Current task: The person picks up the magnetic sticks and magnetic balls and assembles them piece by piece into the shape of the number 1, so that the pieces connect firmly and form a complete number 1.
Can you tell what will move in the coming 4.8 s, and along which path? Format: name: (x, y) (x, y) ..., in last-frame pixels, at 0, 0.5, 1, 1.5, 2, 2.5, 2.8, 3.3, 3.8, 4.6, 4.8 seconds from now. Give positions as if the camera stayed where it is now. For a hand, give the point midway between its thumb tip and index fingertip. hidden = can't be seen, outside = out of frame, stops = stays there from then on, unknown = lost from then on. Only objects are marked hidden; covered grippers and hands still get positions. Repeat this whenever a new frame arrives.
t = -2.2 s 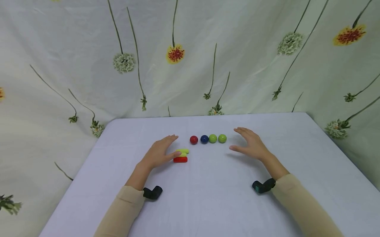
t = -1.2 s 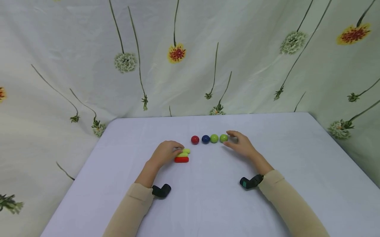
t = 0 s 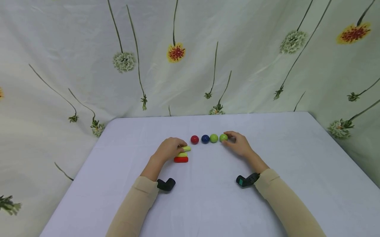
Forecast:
green magnetic ball: (224, 138) (224, 138) (224, 138) (228, 137) (230, 137) (232, 138) stops
yellow magnetic stick: (186, 149) (184, 142) (194, 142) (212, 149) (225, 156) (230, 157) (231, 157) (233, 155) stops
left hand: (178, 148) (176, 143) (188, 142) (205, 149) (217, 155) (223, 156) (224, 155) (226, 154) (228, 153) stops
right hand: (216, 137) (216, 137) (217, 137) (220, 136) (222, 136) (225, 136) stops

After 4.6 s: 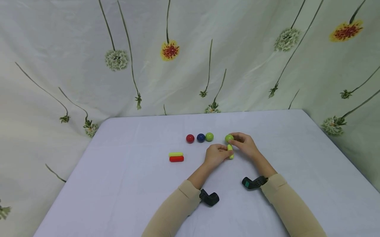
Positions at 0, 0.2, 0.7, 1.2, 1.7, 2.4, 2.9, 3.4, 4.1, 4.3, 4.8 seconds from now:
left hand: (223, 150) (223, 150) (223, 149) (223, 149) (222, 149) (220, 149) (212, 149) (203, 146) (183, 132) (180, 132) (184, 136)
right hand: (221, 137) (221, 138) (222, 138) (222, 138) (221, 138) (221, 139) (221, 139) (224, 137) (228, 144) (227, 145) (226, 146)

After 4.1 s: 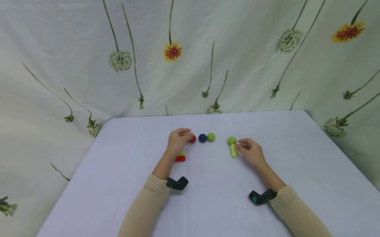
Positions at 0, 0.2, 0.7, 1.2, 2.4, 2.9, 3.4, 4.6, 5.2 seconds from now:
red magnetic ball: (192, 139) (192, 139) (192, 138) (191, 138) (197, 139) (213, 153) (221, 158) (233, 160) (234, 158)
left hand: (184, 132) (182, 132) (185, 136) (185, 137) (190, 139) (207, 153) (215, 158) (225, 159) (225, 156)

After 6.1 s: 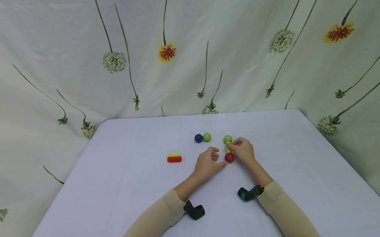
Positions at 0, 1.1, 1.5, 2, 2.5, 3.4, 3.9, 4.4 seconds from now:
left hand: (215, 157) (213, 158) (201, 157) (179, 149) (167, 151) (165, 153) (163, 154) (160, 153)
right hand: (223, 145) (226, 149) (224, 155) stops

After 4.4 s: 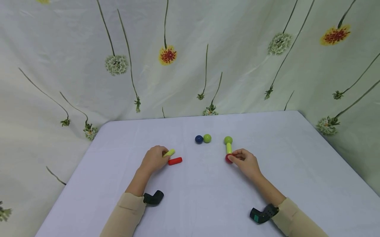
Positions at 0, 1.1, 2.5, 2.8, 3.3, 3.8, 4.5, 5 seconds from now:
yellow magnetic stick: (169, 153) (182, 150) (217, 168) (222, 170) (228, 172) (231, 171) stops
left hand: (161, 154) (175, 152) (210, 168) (215, 170) (221, 173) (223, 173) stops

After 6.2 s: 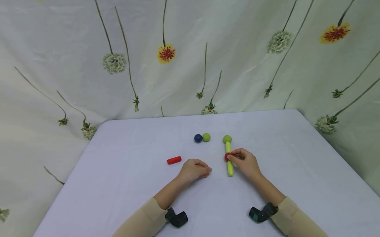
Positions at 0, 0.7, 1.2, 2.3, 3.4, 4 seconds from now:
left hand: (203, 168) (199, 167) (198, 166) (190, 137) stops
right hand: (222, 155) (222, 157) (223, 161) (223, 165) stops

